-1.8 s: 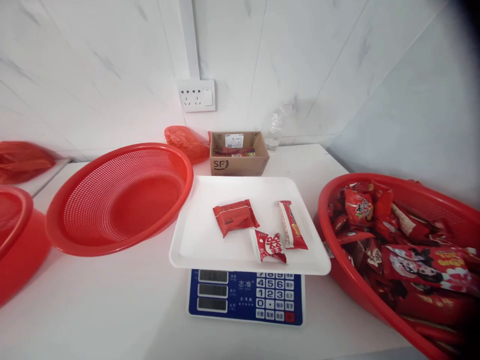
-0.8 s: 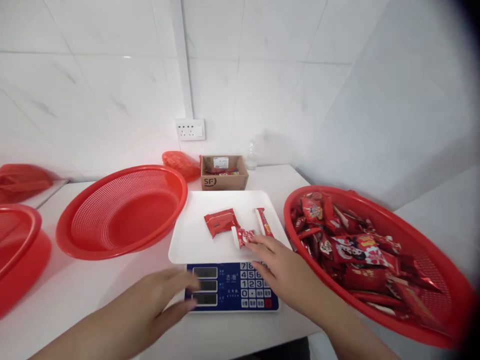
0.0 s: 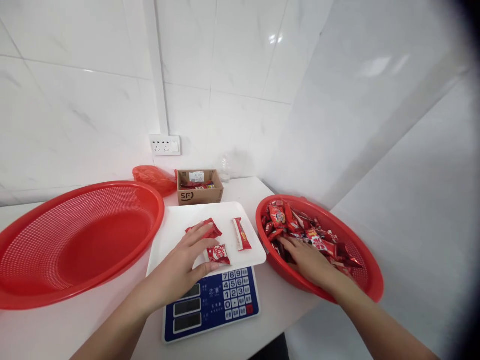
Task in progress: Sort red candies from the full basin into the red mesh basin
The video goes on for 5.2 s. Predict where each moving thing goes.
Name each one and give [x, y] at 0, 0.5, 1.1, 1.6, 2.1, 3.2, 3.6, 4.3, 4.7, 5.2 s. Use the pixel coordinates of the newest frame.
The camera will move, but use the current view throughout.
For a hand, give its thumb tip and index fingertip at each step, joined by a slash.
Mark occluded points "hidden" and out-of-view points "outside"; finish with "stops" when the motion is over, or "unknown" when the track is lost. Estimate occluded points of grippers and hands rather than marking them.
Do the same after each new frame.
flat plain red candy packet: [205, 229] [205, 229] [205, 229] [205, 229] [205, 229] [205, 229] [194, 227] stops
small red and white patterned candy: [217, 255] [217, 255] [217, 255] [217, 255] [217, 255] [217, 255] [209, 244] stops
long red and white candy bar: [241, 234] [241, 234] [241, 234] [241, 234] [241, 234] [241, 234] [228, 219] [235, 224] stops
white packet with red characters: hidden hidden [237, 227] [199, 241] [183, 226] [238, 249] [227, 243] [232, 242] stops
red packet with black character: hidden [292, 247] [253, 245] [220, 249] [237, 223] [216, 222] stops
left hand: [214, 262]/[220, 246] [192, 246]/[196, 235] [208, 259]/[204, 224] [208, 245]/[206, 230] [175, 224]/[175, 216] [212, 274]/[220, 258] [201, 257]/[209, 243] [180, 235]/[183, 237] [198, 268]/[207, 250] [213, 252]/[206, 221]
right hand: [289, 258]/[277, 239] [297, 236]/[291, 238] [262, 231]/[257, 232] [219, 232]/[214, 230] [241, 217]/[236, 213] [242, 246]/[238, 225] [224, 241]/[220, 227] [289, 255]/[281, 250] [286, 254]/[280, 253] [269, 254]/[265, 245]

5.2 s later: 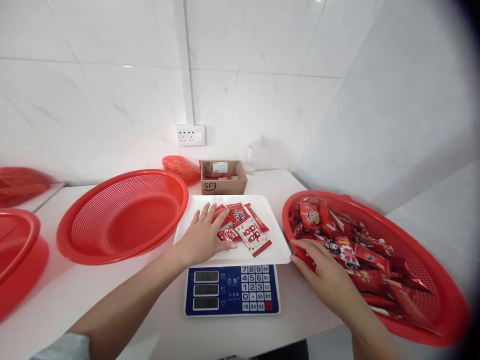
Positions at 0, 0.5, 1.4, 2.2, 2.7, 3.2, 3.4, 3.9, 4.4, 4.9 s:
small red and white patterned candy: [228, 235] [223, 225] [153, 221] stops
white packet with red characters: [253, 236] [253, 236] [253, 236] [236, 211] [155, 210] [136, 239] stops
left hand: [233, 243]/[227, 211] [220, 227]/[225, 221] [264, 238]/[256, 206] [244, 208]/[229, 205] [161, 194]/[152, 204] [159, 222]/[155, 214] [163, 211]/[161, 201] [205, 223]/[209, 212] [203, 226]/[210, 218] [215, 236]/[220, 226]
right hand: [295, 253]/[290, 244] [295, 257]/[289, 245] [294, 258]/[286, 246] [294, 259]/[287, 248] [293, 260]/[288, 248] [293, 260]/[288, 248] [294, 258]/[290, 245] [324, 268]/[310, 251] unknown

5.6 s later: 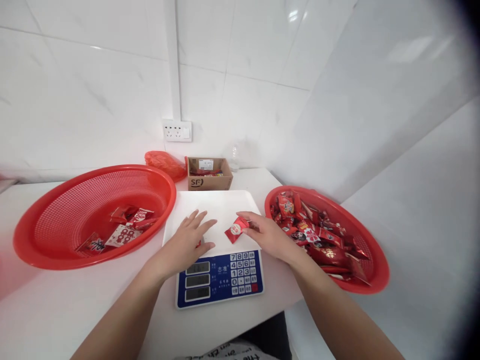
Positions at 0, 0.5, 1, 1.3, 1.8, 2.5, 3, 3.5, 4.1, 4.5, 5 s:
red candy with white ends: [243, 224] [202, 235] [205, 236] [205, 237] [202, 232] [204, 236] [202, 231] stops
red packet with white circle: [236, 230] [235, 230] [235, 230] [235, 230] [233, 232] [221, 242] stops
red packet with gold lettering: hidden hidden hidden [280, 213] [250, 229] [229, 227] stops
red and orange snack packet: [286, 205] [286, 205] [286, 205] [286, 205] [286, 205] [285, 210] [261, 193] [225, 210] stops
oblong red candy packet: hidden hidden hidden hidden hidden hidden hidden hidden [298, 210] [284, 219] [284, 219]
left hand: [209, 244]/[215, 223] [199, 237]/[209, 226] [207, 240]/[212, 225] [209, 242]/[214, 226] [200, 236]/[207, 221] [211, 242]/[215, 224] [210, 242]/[213, 218] [207, 239]/[210, 216] stops
right hand: [244, 227]/[236, 214] [284, 231]/[272, 213] [289, 221]/[287, 224] [283, 212]/[291, 222] [243, 234]/[234, 222] [282, 218]/[279, 208] [272, 208]/[262, 203] [292, 240]/[280, 228] [301, 218]/[293, 215] [281, 236]/[273, 234] [280, 237]/[274, 234]

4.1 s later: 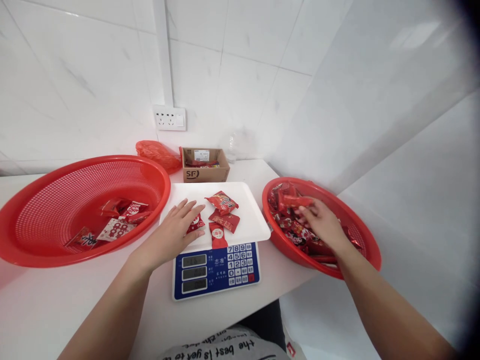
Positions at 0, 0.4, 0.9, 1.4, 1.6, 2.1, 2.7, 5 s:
red mesh basin: [83, 210] [83, 210] [83, 210] [83, 210] [83, 210] [83, 210] [83, 210] outside
oblong red candy packet: [296, 201] [281, 210] [281, 210] hidden hidden hidden hidden hidden
dark red candy with white flowers: hidden hidden hidden [289, 214] [270, 215] [202, 211] [208, 218] [206, 215]
dark red candy with white flowers: hidden hidden hidden [304, 213] [292, 215] [251, 213] [256, 216] hidden
right hand: [298, 210]/[291, 206] [278, 227]/[270, 225] [277, 228]/[271, 225] [294, 215]/[292, 200] [276, 214]/[275, 203] [240, 215]/[239, 203] [251, 218]/[246, 203] [279, 234]/[275, 222]

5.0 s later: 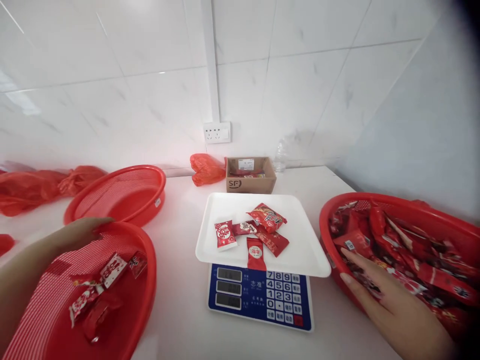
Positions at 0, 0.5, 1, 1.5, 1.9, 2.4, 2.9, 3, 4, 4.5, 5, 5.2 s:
red mesh basin: [84, 292] [72, 270] stops
red mesh basin: [119, 198] [146, 192] [155, 194] [162, 195] stops
red candy with white ends: [224, 234] [224, 234] [224, 234] [224, 235] [211, 209] [190, 198] stops
red packet with gold lettering: [273, 240] [273, 240] [273, 240] [273, 240] [273, 240] [273, 240] [273, 240] [273, 240] [273, 240] [276, 236] [252, 197] hidden
red and orange snack packet: [267, 217] [267, 217] [267, 217] [267, 217] [267, 217] [267, 217] [267, 217] [267, 217] [267, 217] [278, 216] [249, 193] [206, 187]
dark red candy with white flowers: [245, 228] [245, 228] [245, 228] [245, 228] [245, 228] [247, 224] hidden hidden hidden [170, 216] stops
left hand: [99, 227]/[113, 221] [135, 211]/[137, 204] [183, 213]/[184, 205] [228, 243]/[230, 220] [215, 208]/[215, 200] [240, 230]/[250, 222] [205, 204]/[213, 196] [215, 221]/[233, 216] [211, 199]/[210, 188] [281, 253]/[287, 224] [255, 205]/[255, 203] [205, 181]/[208, 179]
right hand: [344, 273]/[340, 253] [340, 271]/[338, 251] [341, 270]/[338, 252] [339, 271]/[336, 252] [340, 272]/[336, 253] [340, 272]/[335, 253] [340, 273]/[333, 253] [339, 273]/[332, 253] stops

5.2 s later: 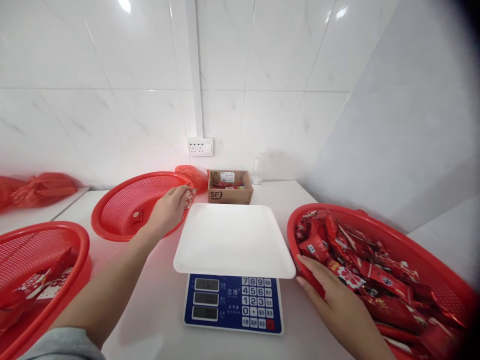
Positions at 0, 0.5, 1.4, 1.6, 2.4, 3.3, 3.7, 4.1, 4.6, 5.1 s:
red and orange snack packet: [187, 198] [156, 220] stops
small maroon candy packet: hidden hidden hidden [324, 257] [218, 250] [210, 237] stops
small maroon candy packet: hidden hidden hidden [331, 259] [238, 240] stops
left hand: [187, 191]/[190, 190] [190, 213]/[190, 199] [205, 229]/[207, 213] [206, 230]/[208, 216] [220, 254]/[229, 243] [207, 236]/[211, 244] [212, 241]/[214, 248] [214, 243]/[218, 250] [214, 245]/[218, 250] [215, 246]/[221, 247]
right hand: [302, 275]/[295, 258] [311, 266]/[303, 250] [320, 267]/[313, 263] [323, 257]/[321, 256] [248, 245]/[245, 238] unknown

